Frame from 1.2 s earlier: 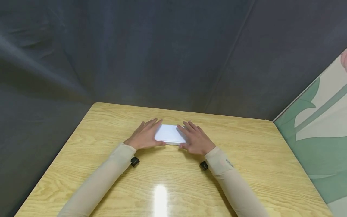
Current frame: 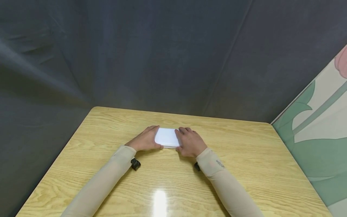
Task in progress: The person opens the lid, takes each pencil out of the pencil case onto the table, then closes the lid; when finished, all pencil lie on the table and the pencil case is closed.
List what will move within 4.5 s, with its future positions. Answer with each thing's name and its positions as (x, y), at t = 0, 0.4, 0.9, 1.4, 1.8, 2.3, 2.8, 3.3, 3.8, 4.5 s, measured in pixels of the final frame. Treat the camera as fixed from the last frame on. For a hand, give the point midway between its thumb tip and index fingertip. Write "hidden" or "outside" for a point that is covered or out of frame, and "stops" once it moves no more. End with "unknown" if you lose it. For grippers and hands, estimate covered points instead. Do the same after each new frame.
white pencil case lid: (174, 137) (174, 137) (172, 137) (172, 137) (175, 136) (175, 135) (176, 128) (176, 124) stops
right hand: (180, 139) (180, 139) (180, 140) (180, 141) (183, 139) (193, 139) (198, 129) (201, 122) stops

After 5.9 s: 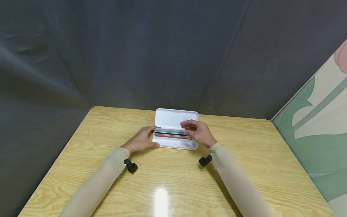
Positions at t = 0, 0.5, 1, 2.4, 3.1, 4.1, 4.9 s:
teal pencil: (174, 131) (174, 131) (174, 132) (175, 134) (176, 130) (203, 122) (210, 132)
right hand: (186, 128) (183, 132) (183, 134) (182, 135) (183, 132) (206, 121) (213, 130)

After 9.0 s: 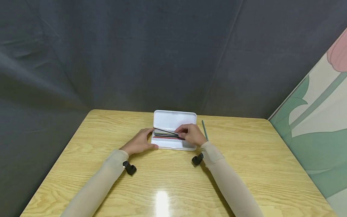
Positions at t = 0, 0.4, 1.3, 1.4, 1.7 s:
black pencil: (173, 133) (174, 130) (194, 119) (199, 119) hidden
right hand: (181, 134) (181, 132) (199, 121) (203, 119) unknown

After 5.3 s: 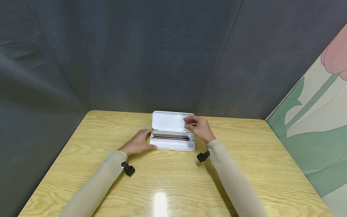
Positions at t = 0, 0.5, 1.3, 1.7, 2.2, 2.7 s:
dark striped pencil: hidden hidden (173, 136) (173, 135) (174, 130) (182, 125)
right hand: (188, 124) (179, 133) (180, 138) (180, 138) (180, 132) (186, 125)

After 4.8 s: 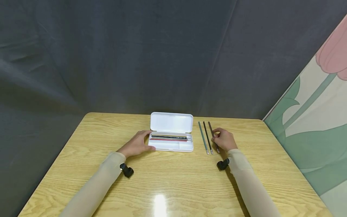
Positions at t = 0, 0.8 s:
right hand: (217, 135) (219, 128)

